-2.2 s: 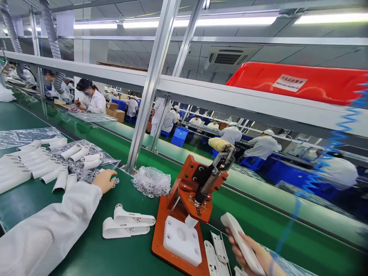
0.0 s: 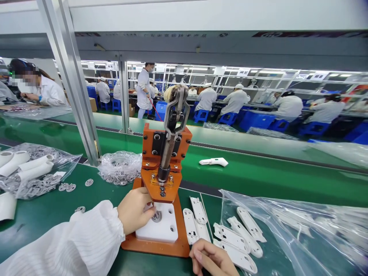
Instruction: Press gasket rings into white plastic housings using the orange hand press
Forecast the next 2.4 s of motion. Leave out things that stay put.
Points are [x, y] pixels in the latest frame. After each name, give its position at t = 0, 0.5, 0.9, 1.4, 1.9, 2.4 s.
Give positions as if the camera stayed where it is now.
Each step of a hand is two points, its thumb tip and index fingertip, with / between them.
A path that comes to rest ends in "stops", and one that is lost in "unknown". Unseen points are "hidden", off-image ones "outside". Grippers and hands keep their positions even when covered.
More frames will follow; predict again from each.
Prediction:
left hand: [154, 208]/[158, 207] [148, 210]/[163, 202] [156, 217]/[163, 203] [156, 216]/[161, 199] [156, 218]/[160, 203] [155, 219]/[158, 209]

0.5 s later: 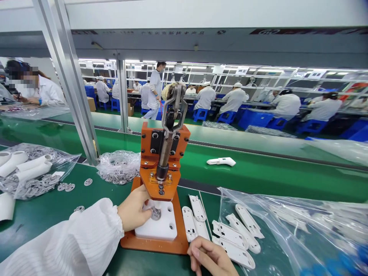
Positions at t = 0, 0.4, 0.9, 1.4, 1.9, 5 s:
left hand: [147, 209]/[162, 200] [155, 215]/[162, 201] [156, 214]/[161, 197] [155, 216]/[159, 201] [154, 217]/[158, 207] [151, 211]/[154, 207]

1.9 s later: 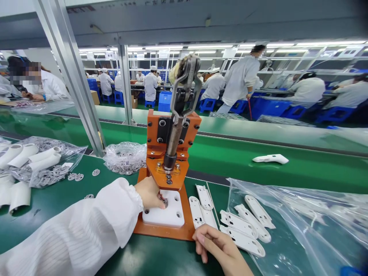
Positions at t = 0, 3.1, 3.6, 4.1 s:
left hand: [162, 207]/[165, 198] [159, 201]/[162, 197] [161, 203]/[164, 196] [152, 219]/[166, 212]

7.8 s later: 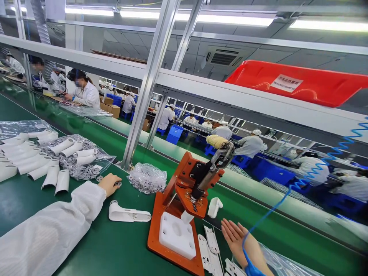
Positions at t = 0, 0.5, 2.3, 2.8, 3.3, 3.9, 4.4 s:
white plastic housing: [129, 214] [129, 214] hidden hidden outside [187, 266] [189, 257]
gray gasket ring: [118, 183] [116, 191] [177, 229] [177, 231] [181, 231] [181, 231] hidden
left hand: [123, 184]/[122, 182] [115, 195]/[120, 190] [174, 230]/[175, 225] [177, 233]/[174, 229] [175, 243]/[181, 244] [193, 271]/[200, 271] [192, 261]/[202, 267]
right hand: [232, 222]/[228, 215] [159, 235]/[155, 246] unknown

